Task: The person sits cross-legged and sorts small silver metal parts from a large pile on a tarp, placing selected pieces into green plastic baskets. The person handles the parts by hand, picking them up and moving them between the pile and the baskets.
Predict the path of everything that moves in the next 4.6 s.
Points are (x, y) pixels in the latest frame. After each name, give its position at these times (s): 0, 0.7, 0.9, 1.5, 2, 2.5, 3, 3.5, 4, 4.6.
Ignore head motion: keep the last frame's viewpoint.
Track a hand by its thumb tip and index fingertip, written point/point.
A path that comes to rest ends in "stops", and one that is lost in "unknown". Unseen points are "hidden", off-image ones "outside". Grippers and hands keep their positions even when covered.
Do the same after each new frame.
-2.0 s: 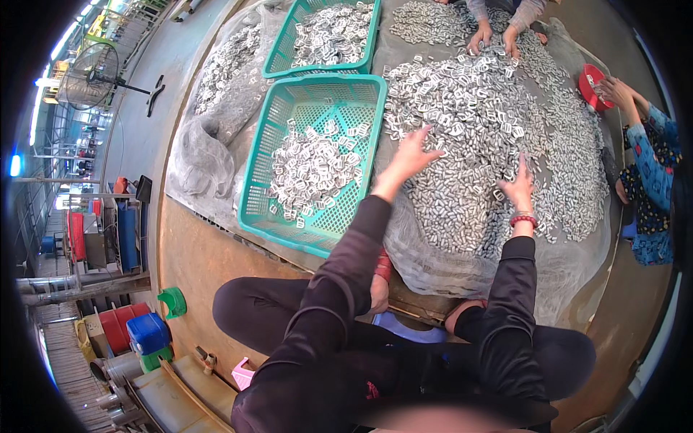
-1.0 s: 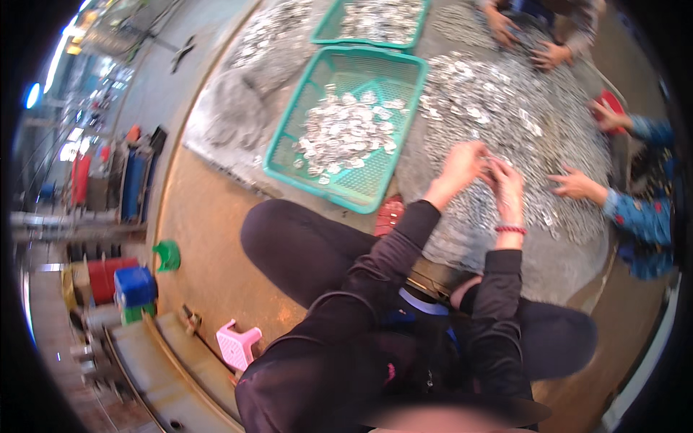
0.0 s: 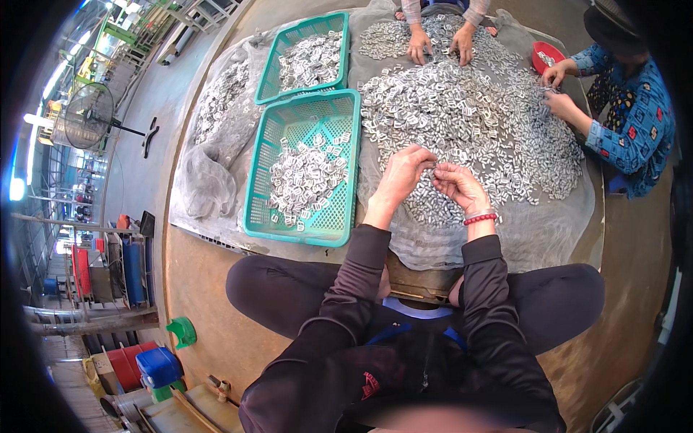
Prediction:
small silver metal part: (434, 166) (432, 184) (434, 187) hidden hidden hidden hidden hidden hidden hidden
handful of silver metal buckles: hidden hidden hidden hidden hidden (444, 167) (466, 175) (440, 178) (441, 182) (479, 185)
handful of silver metal buckles: hidden hidden hidden hidden hidden hidden hidden hidden (417, 182) (407, 193)
left hand: (429, 165)/(431, 159) (429, 180)/(432, 177) (432, 184)/(434, 182) (381, 133)/(380, 127) (389, 154)/(389, 136) (426, 165)/(437, 159) (412, 171)/(425, 166) (421, 196)/(411, 195) (420, 177)/(420, 180) (415, 194)/(405, 196)
right hand: (440, 172)/(439, 168) (436, 188)/(433, 183) (437, 192)/(434, 188) (492, 169)/(495, 160) (452, 177)/(448, 154) (457, 180)/(455, 158) (471, 179)/(465, 160) (438, 181)/(439, 172) (436, 187)/(443, 176) (481, 178)/(477, 170)

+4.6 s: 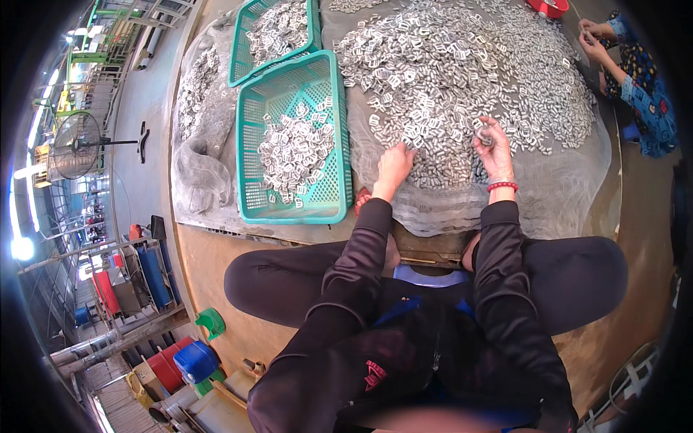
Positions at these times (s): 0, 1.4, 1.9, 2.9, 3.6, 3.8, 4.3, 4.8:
handful of silver metal buckles: (484, 137) (465, 128) (462, 119) (466, 120) (422, 126) (440, 129) (454, 131) (455, 129)
handful of silver metal buckles: (405, 152) (391, 138) (407, 125) (386, 135) (389, 129) (386, 118) (394, 123) (395, 127)
left hand: (414, 152)/(404, 156) (386, 125)/(389, 124) (418, 127)/(407, 126) (383, 121)/(386, 129) (393, 121)/(391, 122) (391, 109)/(387, 110) (406, 121)/(399, 115) (391, 117)/(396, 118)
right hand: (485, 129)/(480, 121) (469, 121)/(466, 109) (463, 108)/(458, 105) (474, 107)/(461, 108) (416, 130)/(426, 128) (430, 126)/(433, 119) (453, 120)/(450, 115) (461, 116)/(447, 115)

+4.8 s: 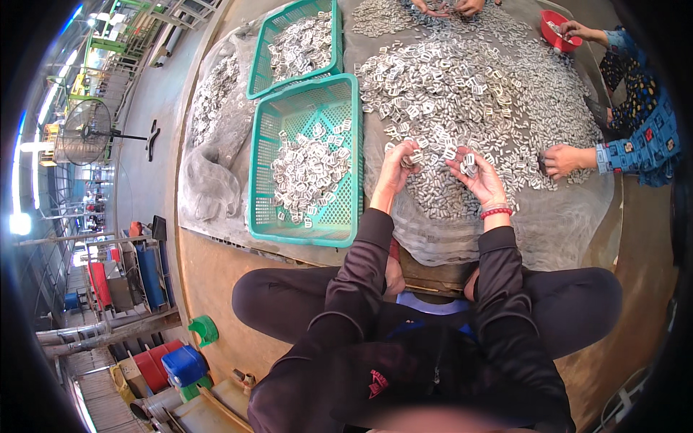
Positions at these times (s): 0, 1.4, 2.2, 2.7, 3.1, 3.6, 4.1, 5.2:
handful of silver metal buckles: (468, 163) (460, 169) (318, 149) hidden hidden hidden hidden hidden
handful of silver metal buckles: hidden hidden hidden hidden (455, 154) (465, 156) (446, 148) (402, 145)
left hand: (408, 148)/(413, 149) (422, 154)/(423, 153) (302, 142)/(311, 131) (444, 174)/(435, 133) (447, 161)/(445, 151) (430, 159)/(430, 148) (432, 160)/(435, 139) (390, 129)/(401, 131)
right hand: (475, 151)/(461, 149) (456, 177)/(445, 161) (467, 130)/(466, 109) (454, 176)/(453, 131) (449, 159)/(454, 145) (473, 142)/(464, 139) (451, 151)/(444, 137) (486, 121)/(473, 117)

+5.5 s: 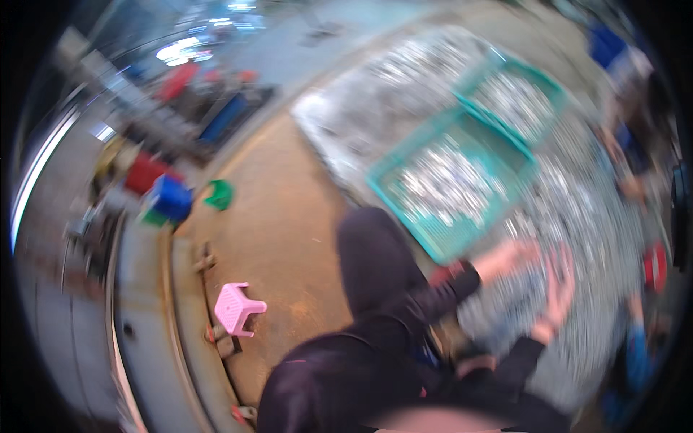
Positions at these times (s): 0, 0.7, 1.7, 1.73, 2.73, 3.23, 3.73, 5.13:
handful of silver metal buckles: (528, 255) (484, 177) hidden hidden hidden hidden hidden hidden
handful of silver metal buckles: hidden hidden (553, 277) (553, 277) (538, 273) (550, 282) (515, 242) hidden
left hand: (527, 247)/(534, 243) (486, 157)/(492, 163) (540, 265)/(545, 262) (540, 263)/(544, 261) (532, 262)/(537, 264) (525, 261)/(521, 262) (519, 229)/(524, 232) (535, 253)/(541, 259)
right hand: (560, 272)/(566, 250) (563, 277)/(579, 265) (561, 273)/(558, 274) (562, 273)/(558, 275) (541, 271)/(541, 268) (548, 278)/(551, 270) (558, 272)/(573, 253) (563, 274)/(559, 268)

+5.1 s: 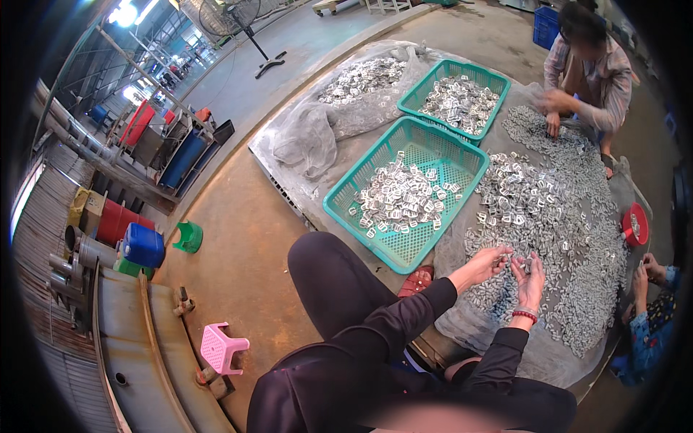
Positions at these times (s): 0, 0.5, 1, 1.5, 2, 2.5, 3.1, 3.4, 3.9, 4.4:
handful of silver metal buckles: (519, 263) (479, 241) hidden hidden hidden hidden hidden hidden hidden hidden
handful of silver metal buckles: hidden hidden hidden (508, 257) (523, 268) (530, 282) (528, 292) (530, 290) (524, 292) (523, 296)
left hand: (501, 246)/(509, 251) (479, 223)/(487, 224) (495, 223)/(492, 213) (502, 258)/(505, 250) (502, 245)/(500, 251) (493, 258)/(498, 247) (493, 266)/(496, 259) (509, 248)/(507, 247) (496, 254)/(493, 247) (517, 256)/(518, 253)
right hand: (536, 259)/(530, 254) (540, 253)/(540, 244) (541, 277)/(553, 277) (510, 257)/(514, 250) (519, 268)/(522, 258) (537, 283)/(542, 263) (532, 288)/(536, 271) (549, 290)/(544, 271) (526, 280)/(526, 279) (531, 281)/(524, 281)

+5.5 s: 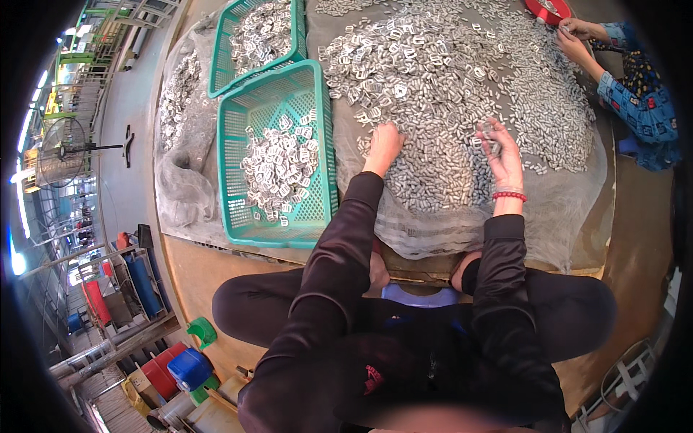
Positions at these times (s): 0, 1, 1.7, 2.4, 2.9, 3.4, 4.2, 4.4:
handful of silver metal buckles: (489, 137) (466, 149) (496, 145) (476, 146) (447, 163) (258, 164) hidden hidden
left hand: (405, 136)/(391, 130) (384, 128)/(380, 125) (384, 127)/(381, 120) (388, 128)/(387, 125) (419, 133)/(450, 138) (253, 146)/(256, 141) (420, 111)/(401, 103) (438, 124)/(431, 119)
right hand: (491, 133)/(488, 121) (463, 139)/(459, 131) (507, 125)/(494, 116) (468, 144)/(477, 147) (452, 137)/(445, 119) (496, 91)/(496, 74) (430, 119)/(445, 103) (442, 135)/(441, 123)

